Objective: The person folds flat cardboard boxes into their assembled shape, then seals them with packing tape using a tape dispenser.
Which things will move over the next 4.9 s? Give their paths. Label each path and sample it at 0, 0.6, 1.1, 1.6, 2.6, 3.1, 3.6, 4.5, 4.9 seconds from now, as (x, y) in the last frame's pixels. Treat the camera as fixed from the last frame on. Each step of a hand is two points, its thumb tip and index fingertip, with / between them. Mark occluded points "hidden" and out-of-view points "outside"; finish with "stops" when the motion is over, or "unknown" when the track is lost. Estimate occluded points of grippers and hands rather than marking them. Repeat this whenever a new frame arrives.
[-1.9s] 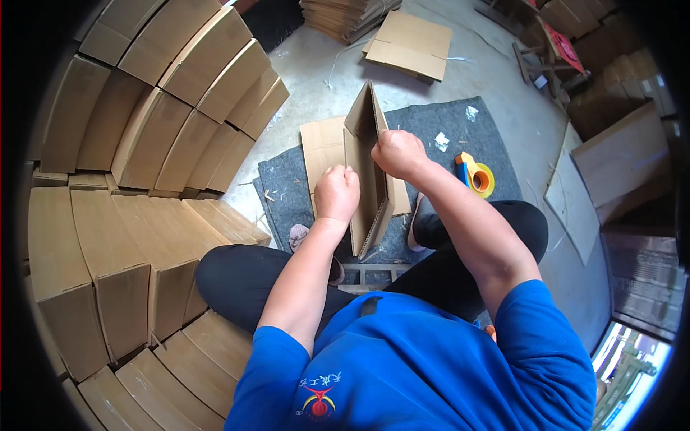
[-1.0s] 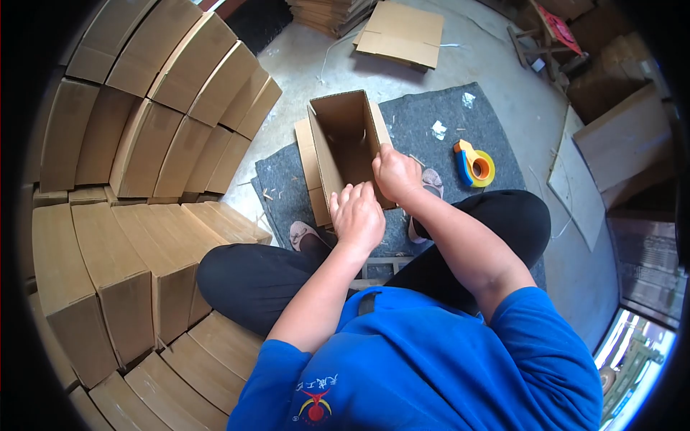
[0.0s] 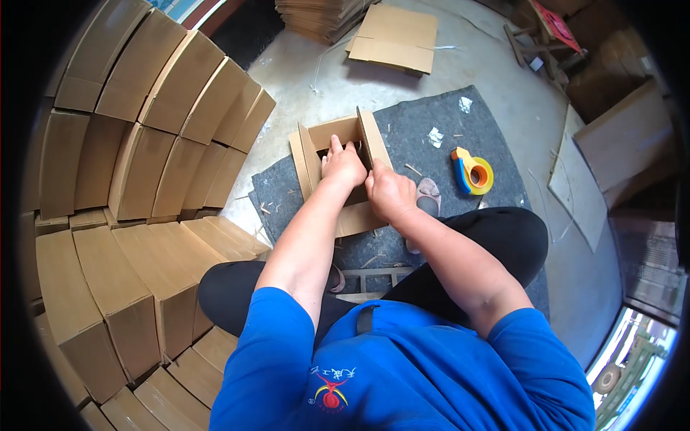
brown cardboard box: (340, 156) (339, 164) (337, 163) (348, 182) (341, 152) (336, 165) stops
blue and orange tape dispenser with yellow tape roll: (471, 172) (471, 172) (471, 172) (471, 172) (441, 134) (382, 124) (356, 138) (367, 144) (363, 134)
left hand: (358, 165)/(350, 148) (350, 162)/(333, 147) (349, 169)/(336, 148) (334, 172)/(333, 154) (350, 164)/(345, 148) (307, 92)/(347, 110) (291, 119)/(326, 134) (287, 133)/(310, 144) (289, 146)/(289, 148)
right hand: (371, 174)/(376, 168) (357, 190)/(355, 167) (362, 194)/(358, 175) (433, 110)/(430, 100) (450, 149)/(456, 149) (407, 123)/(405, 118) (360, 124)/(380, 123) (371, 128)/(389, 132) (364, 125)/(385, 126)

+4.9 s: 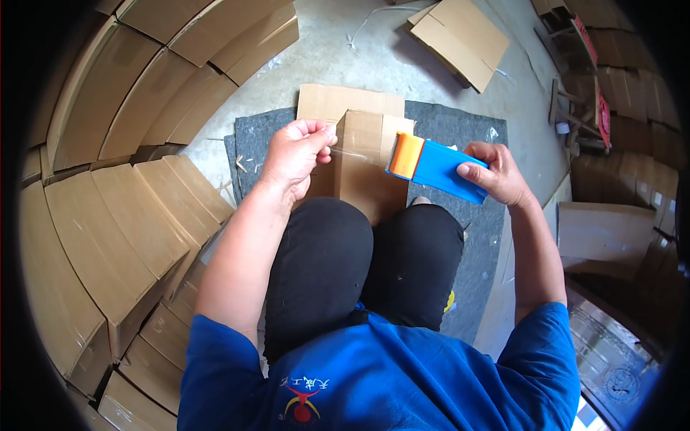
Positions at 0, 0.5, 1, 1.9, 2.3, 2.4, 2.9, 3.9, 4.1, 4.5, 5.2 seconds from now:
brown cardboard box: (372, 167) (372, 167) (375, 163) (392, 162) (391, 160) (382, 161) (372, 177) stops
blue and orange tape dispenser with yellow tape roll: (438, 167) (436, 143) (438, 144) (459, 152) (452, 164) (446, 159) (458, 167) (441, 295) (454, 278) (434, 255) (431, 253)
left hand: (334, 128)/(331, 130) (334, 127)/(332, 129) (335, 126)/(329, 113) (388, 119)/(379, 118) (356, 97)/(354, 100) (340, 98)/(344, 109) (329, 115)/(311, 102) (385, 257)/(388, 245) (343, 243)/(340, 231) (329, 216)/(330, 214) (330, 218)/(307, 212)
right hand: (457, 169)/(463, 169) (447, 140)/(464, 150) (448, 141)/(463, 152) (455, 148)/(469, 153) (423, 160)/(430, 141) (418, 161)/(419, 132) (454, 158)/(465, 167) (458, 284)/(462, 269) (459, 270)/(466, 262) (439, 249)/(448, 239) (436, 247)/(445, 236)

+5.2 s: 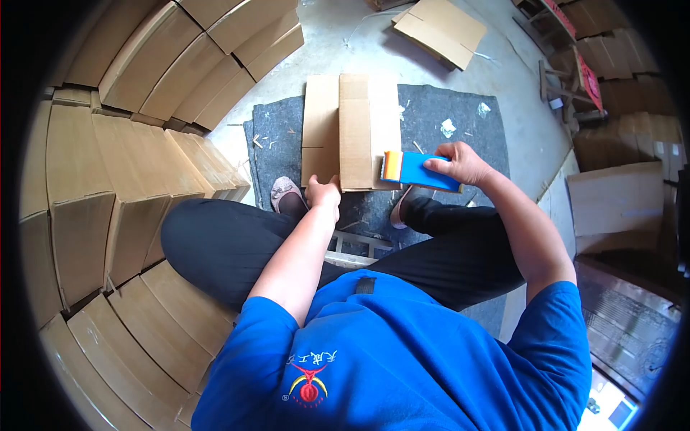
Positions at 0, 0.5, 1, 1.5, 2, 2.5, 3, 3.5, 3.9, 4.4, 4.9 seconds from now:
blue and orange tape dispenser with yellow tape roll: (422, 170) (422, 171) (422, 169) (467, 171) (437, 176) (427, 194) (430, 186) (463, 156) (485, 147) (433, 136) (407, 147)
left hand: (334, 171)/(314, 171) (390, 189)/(373, 144) (394, 183)/(370, 142) (391, 186)/(370, 144) (389, 192)/(371, 146) (388, 154)/(371, 128) (336, 96)/(315, 84) (310, 105)/(305, 117) (305, 111)/(302, 119) (354, 96)/(393, 120) (358, 130)/(363, 133)
right hand: (425, 164)/(437, 165) (425, 166)/(435, 167) (424, 164)/(435, 163) (468, 166)/(478, 166) (416, 189)/(422, 156) (402, 210)/(400, 202) (413, 195)/(417, 183) (425, 156)/(432, 135) (452, 146)/(457, 140) (452, 143)/(444, 120) (414, 140)/(422, 134)

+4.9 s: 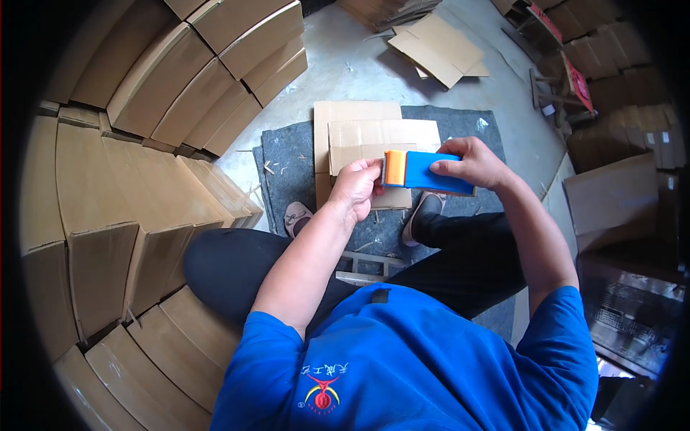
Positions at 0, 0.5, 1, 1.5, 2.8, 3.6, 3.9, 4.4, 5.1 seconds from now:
brown cardboard box: (379, 147) (379, 147) (378, 150) (382, 150) (402, 142) (404, 141) (411, 139) (437, 143) (388, 142)
blue and orange tape dispenser with yellow tape roll: (426, 172) (405, 137) (391, 135) (395, 136) (472, 142) (474, 148) (481, 152) (461, 162) (466, 173)
left hand: (379, 157)/(383, 160) (312, 135)/(311, 142) (323, 141)/(322, 146) (341, 135)/(322, 134) (399, 143)/(389, 120) (442, 160)/(435, 132) (433, 152)/(439, 140) (428, 154)/(437, 143) (414, 157)/(408, 135)
right hand: (434, 166)/(438, 159) (395, 130)/(412, 124) (383, 130)/(402, 123) (388, 128)/(406, 122) (469, 140)/(475, 145) (470, 148)/(480, 150) (459, 159)/(458, 142) (437, 167)/(432, 144) (432, 148)/(437, 123)

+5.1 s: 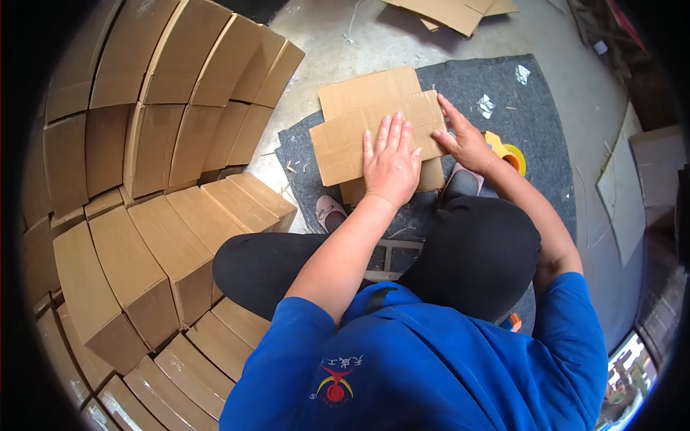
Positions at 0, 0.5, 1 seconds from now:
left hand: (413, 151)/(400, 124) (306, 158)/(308, 151) unknown
right hand: (435, 134)/(440, 97) (436, 109)/(443, 126) unknown

